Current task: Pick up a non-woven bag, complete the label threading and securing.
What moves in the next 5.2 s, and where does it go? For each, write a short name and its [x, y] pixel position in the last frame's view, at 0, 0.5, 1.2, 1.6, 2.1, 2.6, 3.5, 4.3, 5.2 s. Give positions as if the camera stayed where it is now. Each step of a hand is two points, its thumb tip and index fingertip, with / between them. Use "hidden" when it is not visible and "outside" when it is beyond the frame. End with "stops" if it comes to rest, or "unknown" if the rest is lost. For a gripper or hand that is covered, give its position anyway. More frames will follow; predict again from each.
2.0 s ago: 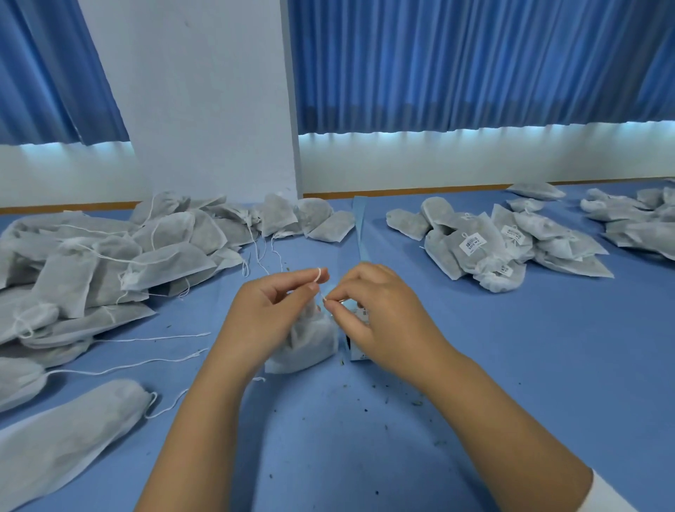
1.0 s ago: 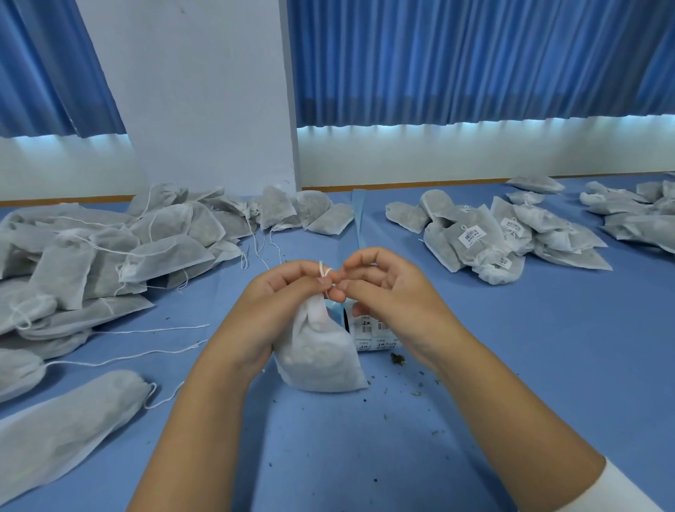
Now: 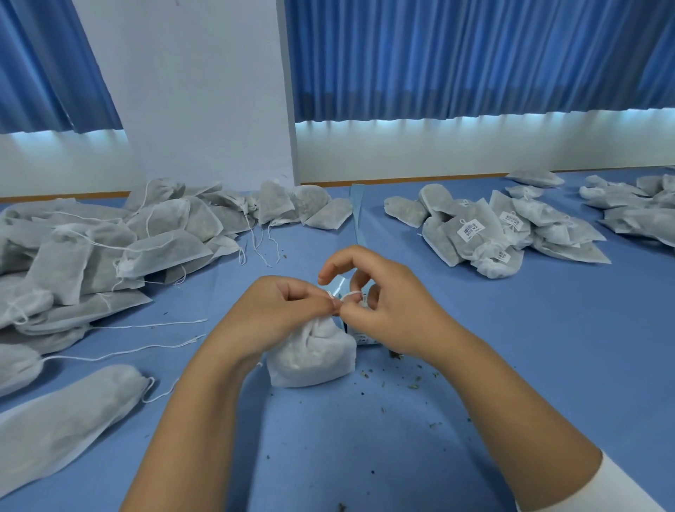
white non-woven drawstring bag: [313, 355] [312, 356] [310, 347] [319, 355] [317, 344] [316, 346] [316, 355] [355, 376] [319, 369]
left hand: [339, 301]/[342, 308] [345, 306]/[343, 313] [329, 285]/[335, 288] [328, 276]/[336, 280] [326, 272]/[333, 271] [326, 265]/[332, 273] [328, 294]/[340, 295] [366, 280]/[370, 295] [312, 263]/[319, 266]
right hand: [342, 301]/[322, 281] [340, 303]/[330, 283] [341, 291]/[343, 271] [340, 279]/[349, 269] [329, 278]/[337, 276] [345, 269]/[341, 270] [343, 268]/[340, 267] [385, 248]/[388, 250] [352, 264]/[331, 266]

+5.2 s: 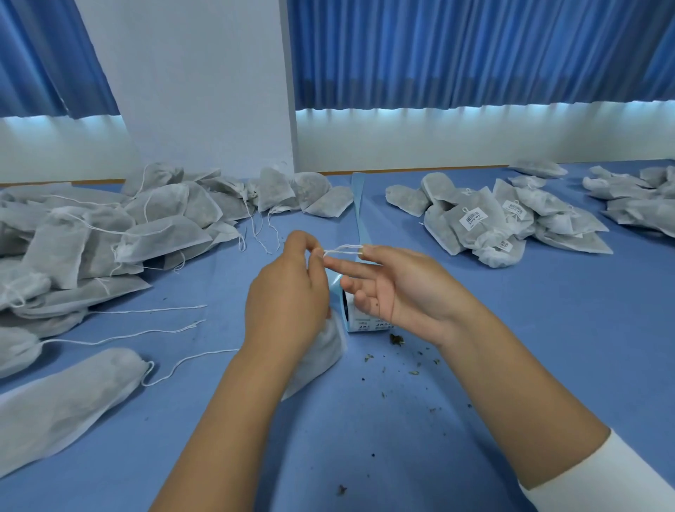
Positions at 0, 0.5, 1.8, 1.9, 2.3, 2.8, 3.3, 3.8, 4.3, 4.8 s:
white non-woven drawstring bag: [320, 354] [318, 357] [318, 353] [323, 342] [314, 293] [302, 267] [305, 241] [332, 247] [335, 252] [340, 252]
left hand: [313, 248]/[320, 251] [316, 243]/[322, 251] [352, 268]/[349, 269] [338, 291]/[346, 273] [285, 241]/[289, 257] [268, 235]/[288, 245] [304, 246]/[305, 243] [313, 238]/[324, 251] [317, 244]/[327, 257] [321, 242]/[327, 261]
right hand: [354, 250]/[333, 251] [350, 260]/[326, 263] [389, 225]/[382, 226] [397, 218]/[393, 218] [366, 225]/[363, 233] [330, 274]/[328, 279] [375, 266]/[362, 262] [370, 288]/[360, 276] [370, 288]/[362, 273] [374, 281]/[366, 276]

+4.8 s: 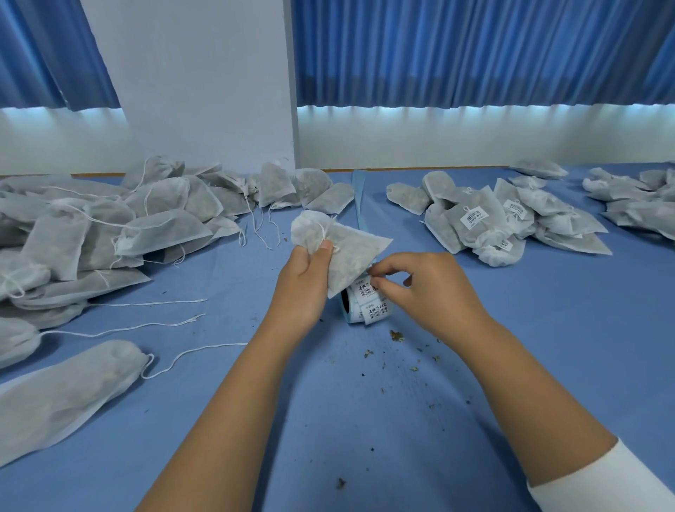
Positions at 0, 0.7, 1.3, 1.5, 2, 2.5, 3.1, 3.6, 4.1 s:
white non-woven drawstring bag: [342, 248] [338, 249] [334, 238] [359, 261] [365, 265] [365, 268] [364, 264] [358, 238] [437, 201]
white barcode label: hidden [376, 292] [397, 260] [393, 259] [382, 260] [370, 256] [365, 253] [360, 223] [439, 197]
left hand: [323, 237]/[328, 256] [321, 238]/[325, 262] [331, 238]/[333, 242] [363, 264]/[359, 255] [371, 282]/[369, 262] [363, 241]/[364, 268] [350, 239]/[360, 264] [322, 231]/[340, 259] [278, 231]/[296, 238]
right hand: [375, 277]/[367, 272] [373, 289]/[372, 289] [408, 253]/[410, 255] [403, 254]/[407, 254] [389, 250]/[389, 257] [367, 256]/[378, 246] [364, 254]/[373, 234] [389, 249]/[376, 241] [325, 232]/[302, 227]

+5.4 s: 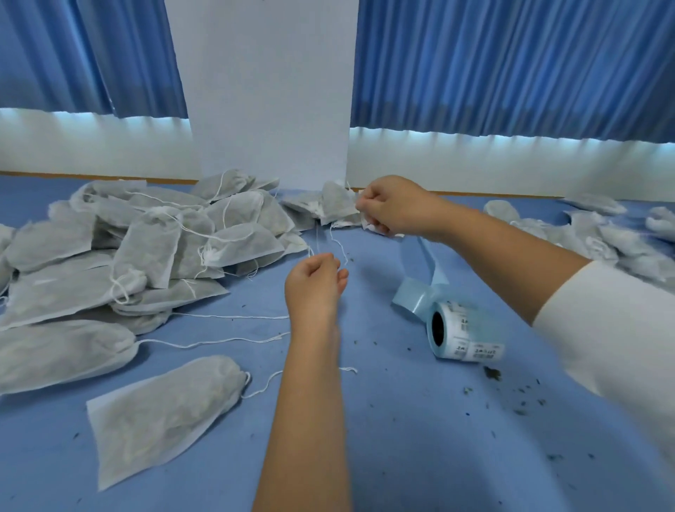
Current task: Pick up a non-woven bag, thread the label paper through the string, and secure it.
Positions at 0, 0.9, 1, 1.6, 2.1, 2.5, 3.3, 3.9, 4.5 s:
white non-woven drawstring bag: [306, 204] [400, 313] [390, 325] [407, 369] [429, 364] [441, 369] [449, 390] [437, 389] [451, 391]
left hand: [330, 263]/[335, 256] [385, 240]/[401, 251] [386, 240]/[405, 251] [421, 283]/[447, 287] [441, 282]/[463, 305] [452, 287]/[468, 303] [464, 302]/[468, 321] [458, 304]/[456, 318] [473, 307]/[471, 318]
right hand: [361, 203]/[365, 217] [420, 255]/[421, 258] [425, 262]/[427, 272] [438, 293]/[437, 310] [477, 287]/[468, 251] [460, 299]/[473, 286] [472, 307]/[461, 286] [464, 318]/[472, 301] [463, 312]/[462, 296]

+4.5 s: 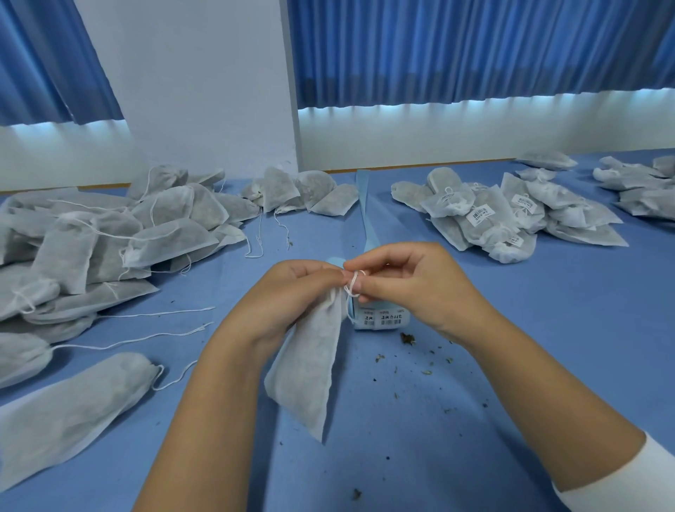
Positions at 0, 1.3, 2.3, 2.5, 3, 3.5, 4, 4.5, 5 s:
white non-woven drawstring bag: [309, 361] [358, 352] [364, 312] [353, 315] [355, 308] [356, 327] [382, 341] [380, 339] [360, 334]
left hand: [359, 278]/[360, 289] [368, 282]/[389, 297] [356, 272]/[346, 275] [360, 286]/[338, 271] [344, 247]/[336, 244] [356, 240]/[349, 235] [389, 255]/[378, 246] [390, 251]/[371, 247] [382, 274]/[384, 289]
right hand: [350, 284]/[345, 268] [366, 263]/[360, 248] [377, 246]/[375, 234] [376, 249]/[373, 236] [376, 242]/[369, 235] [391, 234]/[382, 230] [419, 221]/[413, 222] [435, 215]/[432, 215] [427, 220]/[422, 219]

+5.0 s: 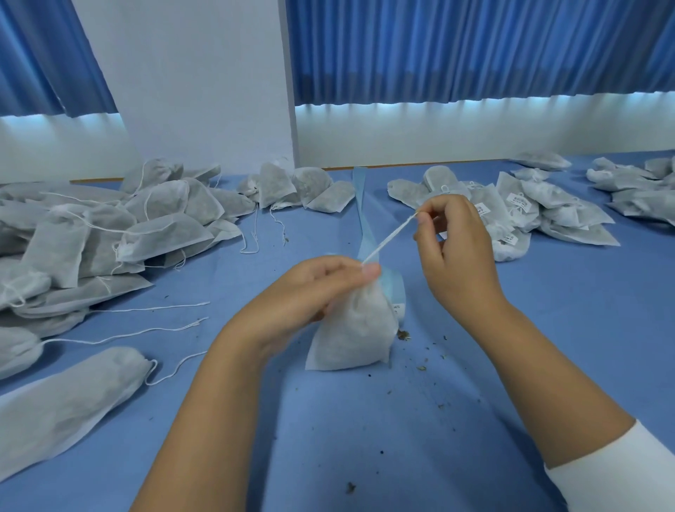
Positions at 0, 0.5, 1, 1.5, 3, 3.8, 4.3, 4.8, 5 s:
white non-woven drawstring bag: [355, 329] [330, 288] [336, 276] [285, 246] [332, 251] [328, 249] [323, 257] [340, 265] [354, 276]
roll of barcode labels on blue backing: [393, 296] [393, 296] [383, 298] [374, 301] [361, 297] [371, 303] [371, 303] [371, 303] hidden
white barcode label: hidden hidden hidden hidden [362, 289] [398, 237] [366, 262] [393, 242] [388, 252]
left hand: [378, 269]/[380, 285] [314, 226]/[306, 256] [345, 253]/[347, 255] [270, 235]/[273, 227] [302, 240]/[317, 243] [310, 223]/[319, 222] [318, 233]/[303, 239] [342, 257]/[332, 240] [368, 275]/[356, 251]
right hand: [423, 216]/[419, 215] [357, 258]/[351, 257] [353, 274]/[349, 270] [386, 308]/[370, 290] [374, 280]/[370, 278] [415, 237]/[418, 239] [379, 260]/[364, 262] [399, 235]/[415, 241] [395, 245]/[400, 248]

